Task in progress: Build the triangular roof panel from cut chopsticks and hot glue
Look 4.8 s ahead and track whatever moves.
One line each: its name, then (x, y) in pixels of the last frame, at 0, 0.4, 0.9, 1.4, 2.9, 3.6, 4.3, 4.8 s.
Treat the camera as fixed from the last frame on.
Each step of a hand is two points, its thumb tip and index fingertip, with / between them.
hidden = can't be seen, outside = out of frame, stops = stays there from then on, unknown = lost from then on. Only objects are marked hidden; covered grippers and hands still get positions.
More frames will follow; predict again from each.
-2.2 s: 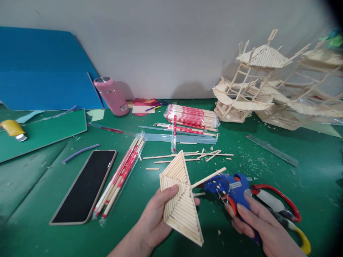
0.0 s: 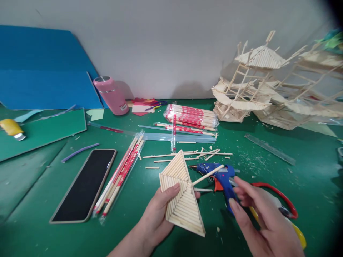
cut wooden chopstick piece: (208, 175) (209, 177) (207, 176) (206, 175) (206, 175) (206, 176) (204, 173) (202, 166)
left hand: (180, 186)/(189, 182) (187, 190)/(190, 182) (186, 189)/(190, 184) (185, 188)/(189, 181) (185, 188)/(189, 180) (185, 189)/(189, 183) (182, 186)/(188, 183) (179, 183)/(185, 181)
right hand: (230, 203)/(231, 180) (208, 175)/(202, 182) (204, 175)/(198, 180) (203, 174)/(197, 179) (203, 173)/(197, 179) (203, 174)/(197, 180) (208, 188)/(204, 178) (204, 200)/(201, 204)

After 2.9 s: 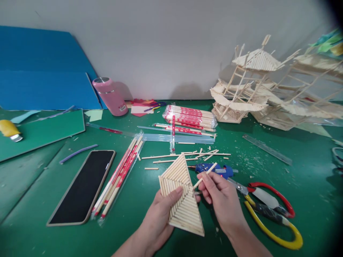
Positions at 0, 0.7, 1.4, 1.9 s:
cut wooden chopstick piece: (205, 176) (205, 176) (203, 173) (201, 167)
left hand: (185, 189)/(188, 181) (184, 189)/(188, 184) (182, 186)/(188, 184) (179, 184)/(184, 181)
right hand: (202, 173)/(196, 180) (202, 174)/(197, 180) (207, 188)/(203, 178) (203, 200)/(200, 204)

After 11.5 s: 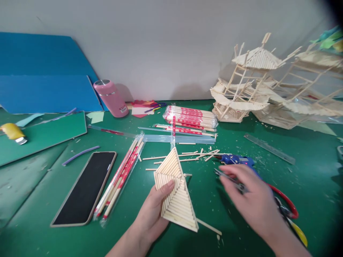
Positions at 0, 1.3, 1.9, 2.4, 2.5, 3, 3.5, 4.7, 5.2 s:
cut wooden chopstick piece: (188, 175) (203, 181) (202, 181) (207, 179) (207, 177) (210, 180) (209, 180) (205, 177) (205, 176)
left hand: (176, 182)/(180, 179) (181, 185)/(184, 175) (181, 185)/(185, 176) (180, 185)/(183, 177) (180, 186)/(183, 177) (181, 188)/(185, 180) (184, 188)/(187, 181) stops
right hand: (225, 176)/(221, 169) (213, 181)/(201, 180) (212, 180)/(200, 177) (210, 181)/(205, 170) (210, 179)/(207, 170) (212, 179)/(205, 180) (211, 176)/(204, 179) (206, 171)/(201, 176) (206, 171)/(201, 177)

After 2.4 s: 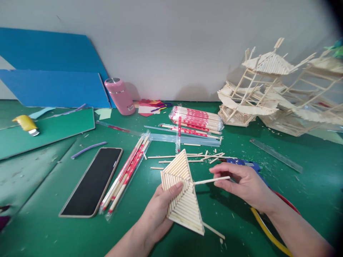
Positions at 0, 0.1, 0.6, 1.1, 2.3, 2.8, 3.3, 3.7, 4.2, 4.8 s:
cut wooden chopstick piece: (212, 181) (212, 179) (215, 182) (214, 181) (210, 178) (210, 178) (210, 178) (208, 176) (208, 180) (202, 186)
left hand: (185, 185)/(188, 177) (185, 185)/(188, 177) (186, 188)/(191, 180) (189, 188)/(192, 182) (191, 188)/(190, 181) (190, 187)/(191, 181) (190, 188)/(191, 183) (188, 186)/(188, 180) (191, 188)/(192, 185) (177, 195)/(173, 176)
right hand: (216, 183)/(210, 172) (216, 181)/(212, 172) (218, 181)/(210, 182) (216, 178)/(209, 180) (212, 172)/(206, 178) (212, 173)/(206, 178) (212, 173)/(206, 178) (214, 177)/(205, 171) (217, 175)/(208, 172) (213, 182)/(211, 171)

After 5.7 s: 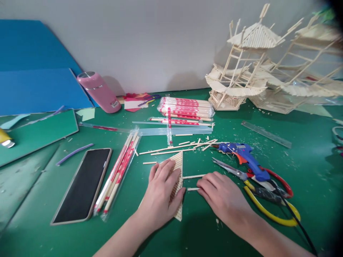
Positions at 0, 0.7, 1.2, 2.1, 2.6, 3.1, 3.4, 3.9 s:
cut wooden chopstick piece: (197, 189) (192, 182) (192, 182) (194, 182) (197, 182) (196, 184) (196, 188) (195, 189)
left hand: (180, 187)/(184, 174) (177, 185)/(183, 174) (177, 185)/(184, 173) (176, 185)/(184, 173) (177, 191)/(184, 174) (176, 190)/(190, 181) (177, 191)/(190, 183) (178, 191)/(190, 184)
right hand: (201, 188)/(200, 191) (196, 182)/(198, 187) (195, 182)/(197, 188) (198, 183)/(195, 183) (232, 158)/(242, 140) (204, 184)/(200, 187) (201, 187)/(199, 193) (201, 189)/(199, 195)

